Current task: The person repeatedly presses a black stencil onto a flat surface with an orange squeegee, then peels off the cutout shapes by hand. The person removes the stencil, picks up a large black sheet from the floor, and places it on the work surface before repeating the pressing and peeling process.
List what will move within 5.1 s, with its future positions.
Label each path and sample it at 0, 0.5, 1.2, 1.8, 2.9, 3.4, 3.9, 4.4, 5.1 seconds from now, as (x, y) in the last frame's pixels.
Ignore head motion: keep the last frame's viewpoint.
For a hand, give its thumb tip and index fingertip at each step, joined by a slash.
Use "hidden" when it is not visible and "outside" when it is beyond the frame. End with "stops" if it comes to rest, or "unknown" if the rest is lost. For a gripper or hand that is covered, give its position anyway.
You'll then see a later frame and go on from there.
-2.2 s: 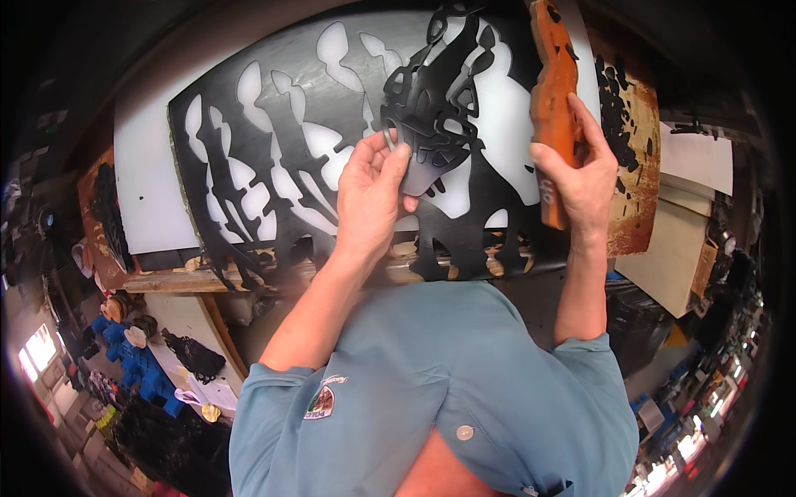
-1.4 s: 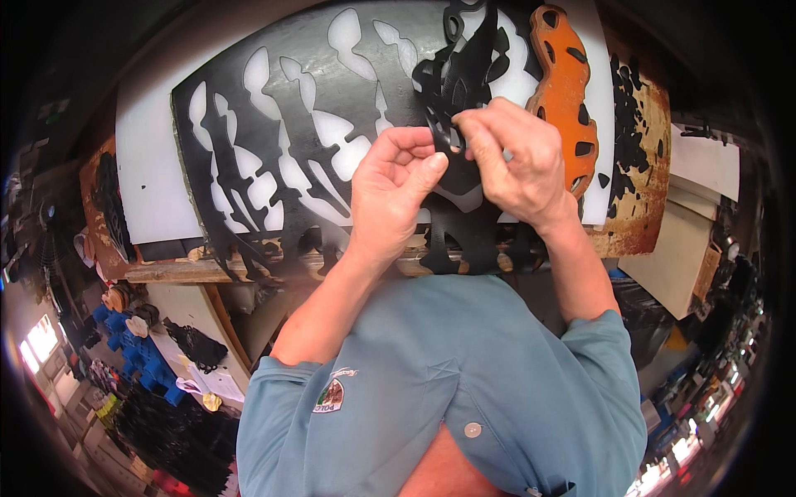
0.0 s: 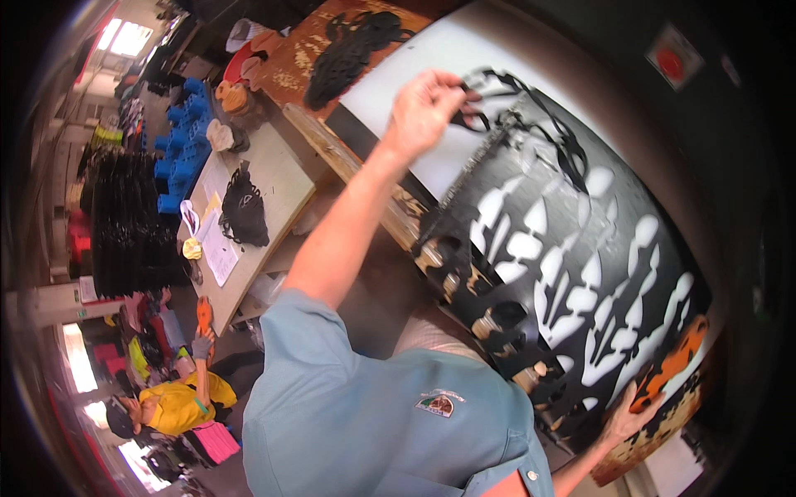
black lattice cutout piece: (522, 118) (360, 46) stops
black sheet with cutout holes: (572, 273) (572, 273) (572, 273) (572, 273) (572, 273) (572, 273) (572, 273) (572, 273) (574, 293)
left hand: (458, 94)/(458, 86) (322, 74)/(313, 70) (489, 234)/(489, 230) (513, 227)/(506, 218) (526, 227)/(519, 204) (523, 227)/(520, 204) (522, 232)/(520, 203) (520, 230)/(521, 207) (472, 202)/(461, 178)
right hand: (636, 386)/(664, 392) (652, 370)/(676, 372) (642, 283)/(667, 267) (616, 309)/(639, 290) (661, 341)/(661, 314) (667, 356)/(667, 331) (667, 385)/(671, 363) (618, 341)/(638, 321) (638, 366)/(672, 366)

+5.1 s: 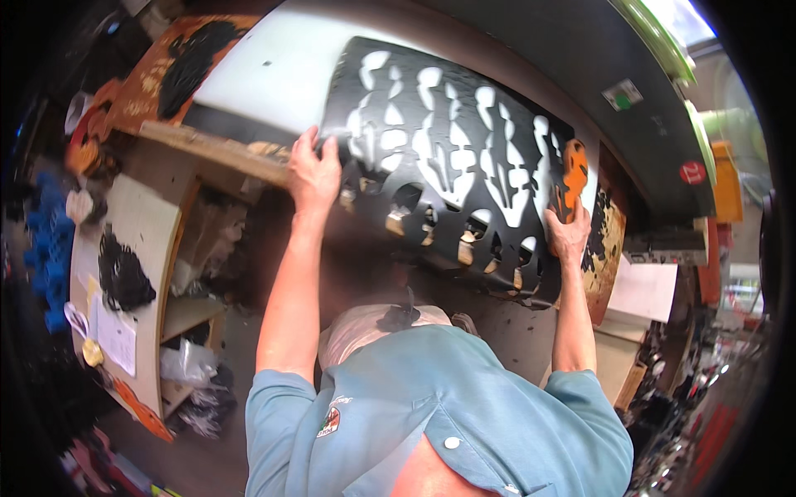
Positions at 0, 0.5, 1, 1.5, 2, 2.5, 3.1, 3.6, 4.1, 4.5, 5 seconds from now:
orange cutting die: (572, 178) (596, 201) (607, 201) stops
black sheet with cutout holes: (454, 162) (422, 174) (419, 178) (431, 169) (495, 247) (472, 408) outside (334, 490) (365, 457) stops
left hand: (330, 139)/(312, 129) (259, 170)/(253, 168) (289, 82)/(279, 85) (332, 61)/(334, 70) (513, 119)/(506, 133) (563, 381)/(556, 379) outside outside (415, 363)/(416, 359) (479, 409)/(479, 402) (527, 431)/(520, 426)
right hand: (548, 212)/(576, 196) (573, 236)/(597, 216) (562, 182)/(583, 179) (545, 174)/(541, 198) (536, 389)/(530, 392) outside outside outside (308, 441)/(303, 438) (380, 477)/(379, 474) (466, 485)/(461, 482)

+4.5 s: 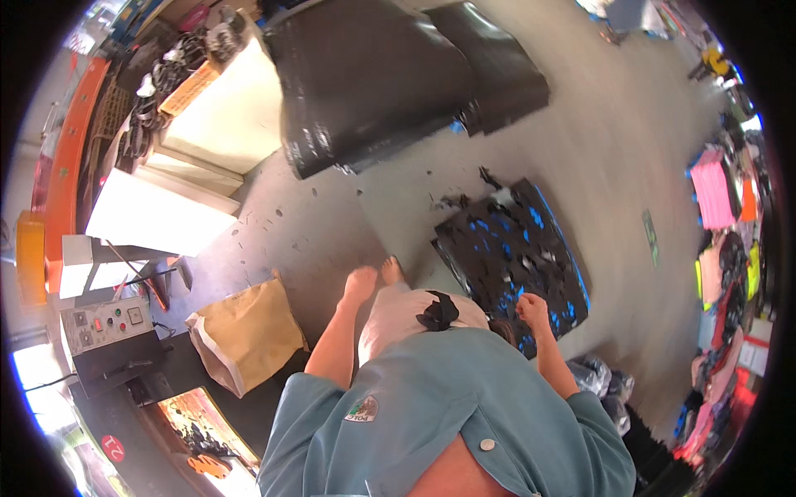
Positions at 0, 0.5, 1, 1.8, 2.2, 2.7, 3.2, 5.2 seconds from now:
large uncut black sheet: (373, 93) (373, 93) (373, 93) (363, 72) (362, 68) (404, 97) (401, 83) (302, 261)
left hand: (373, 279)/(369, 282) (344, 201)/(348, 206) (322, 76)/(305, 70) (334, 75)/(308, 72) (333, 74)/(307, 71) (307, 89)/(301, 80) (309, 56)/(322, 56) (302, 386)/(303, 376)
right hand: (519, 302)/(515, 306) (465, 191)/(467, 196) (382, 48)/(383, 39) (338, 17)/(345, 6) (337, 11)/(347, 6) (391, 76)/(391, 73) (396, 56)/(404, 47) (216, 195)/(205, 164)

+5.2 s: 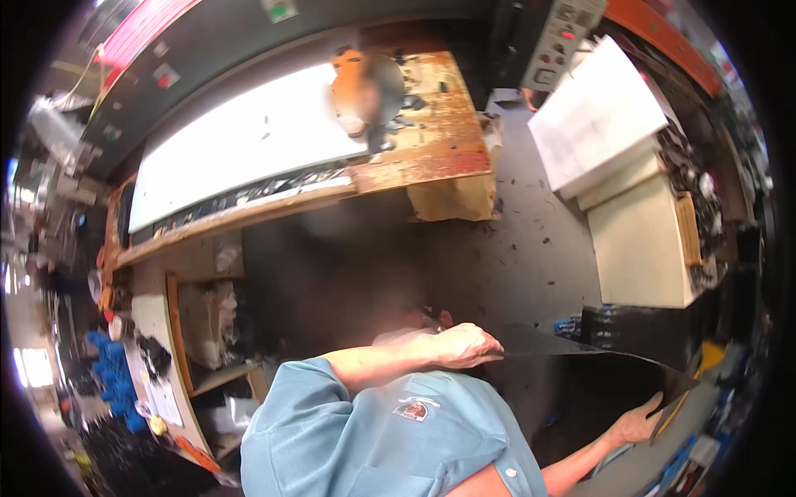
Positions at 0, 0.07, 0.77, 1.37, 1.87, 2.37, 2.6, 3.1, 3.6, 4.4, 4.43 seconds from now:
large uncut black sheet: (585, 391) (585, 386) (470, 294) (430, 251) (418, 244) (401, 203) (375, 162) (180, 146) (264, 154) (249, 152) (249, 152)
left hand: (498, 367)/(498, 359) (493, 356)/(493, 346) (273, 132)/(268, 119) (243, 141)/(239, 126) (200, 177)/(189, 168) (307, 221)/(290, 164) (318, 212)/(324, 188) (196, 226)/(205, 223) (188, 215)/(194, 207) (178, 156)/(176, 159) (177, 170)/(176, 172)
right hand: (659, 398)/(672, 400) (663, 382)/(674, 383) (602, 276)/(611, 281) (510, 235)/(537, 266) (495, 227)/(523, 261) (497, 214)/(544, 222) (615, 97)/(650, 84) (170, 70)/(164, 54) (403, 177)/(433, 191) (310, 91)/(330, 72) (317, 111)/(337, 92)

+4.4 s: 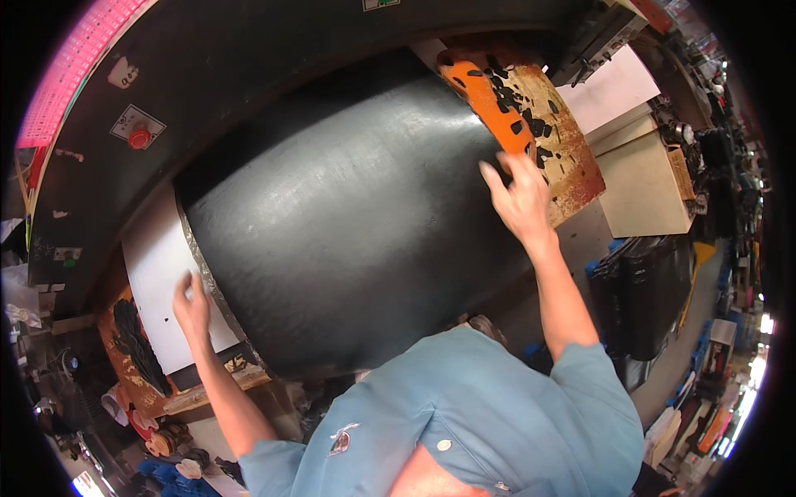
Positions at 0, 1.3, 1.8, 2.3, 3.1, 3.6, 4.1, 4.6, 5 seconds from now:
orange cutting die: (489, 106) (489, 106) (473, 103) (465, 100) (469, 97) (563, 78) (501, 109) (467, 115) (468, 116)
large uncut black sheet: (354, 217) (327, 165) (350, 148) (380, 122) (366, 142) (350, 166) (335, 181) (328, 194) (328, 195)
left hand: (193, 265)/(187, 267) (206, 185)/(192, 187) (417, 193)/(404, 144) (387, 164)/(383, 162) (416, 221)/(427, 185) (452, 222)/(451, 184) (371, 225)/(344, 199) (216, 256)/(193, 257) (202, 254)/(189, 261)
right hand: (470, 152)/(487, 125) (424, 110)/(426, 89) (459, 167)/(485, 118) (452, 172)/(466, 116) (465, 160)/(476, 115) (615, 119)/(552, 81) (521, 131)/(495, 114) (476, 176)/(483, 125) (481, 175)/(486, 125)

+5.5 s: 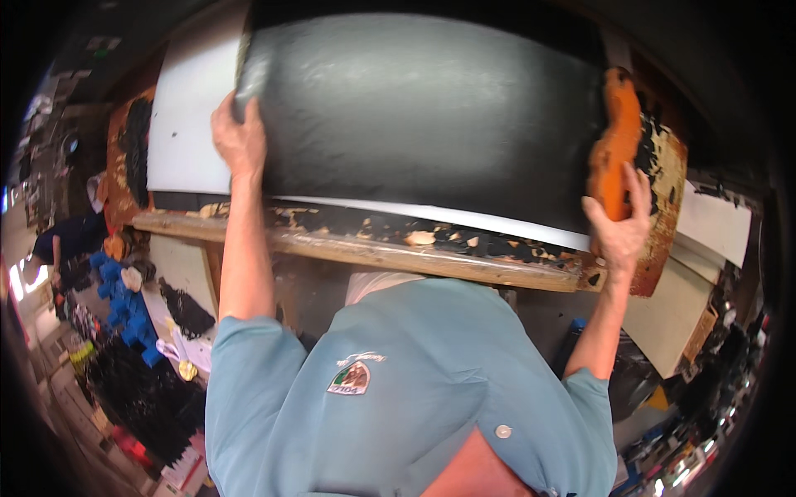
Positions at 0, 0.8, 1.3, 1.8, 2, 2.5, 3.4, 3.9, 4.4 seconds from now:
orange cutting die: (614, 147) (292, 76) (283, 76) (275, 97) (271, 106) (263, 153) (263, 153) (263, 153) (277, 212)
sliding wooden press table with white board: (398, 130) (398, 130) (398, 130) (287, 118) (309, 128) (329, 166) (297, 153) (256, 208) (261, 255)
left hand: (251, 99)/(232, 93) (252, 86)/(253, 81) (257, 84)/(257, 77) (272, 194)/(267, 189) (294, 205)/(288, 203) (283, 183)/(271, 195) (285, 168)/(275, 180) (297, 257)/(290, 262) (260, 257)/(251, 242)
right hand: (590, 200)/(625, 163) (289, 152)/(292, 96) (269, 139)/(276, 86) (276, 112)/(281, 70) (283, 161)/(275, 130) (587, 123)/(581, 111) (487, 162)/(493, 158) (362, 216)/(385, 185) (273, 265)/(276, 216)

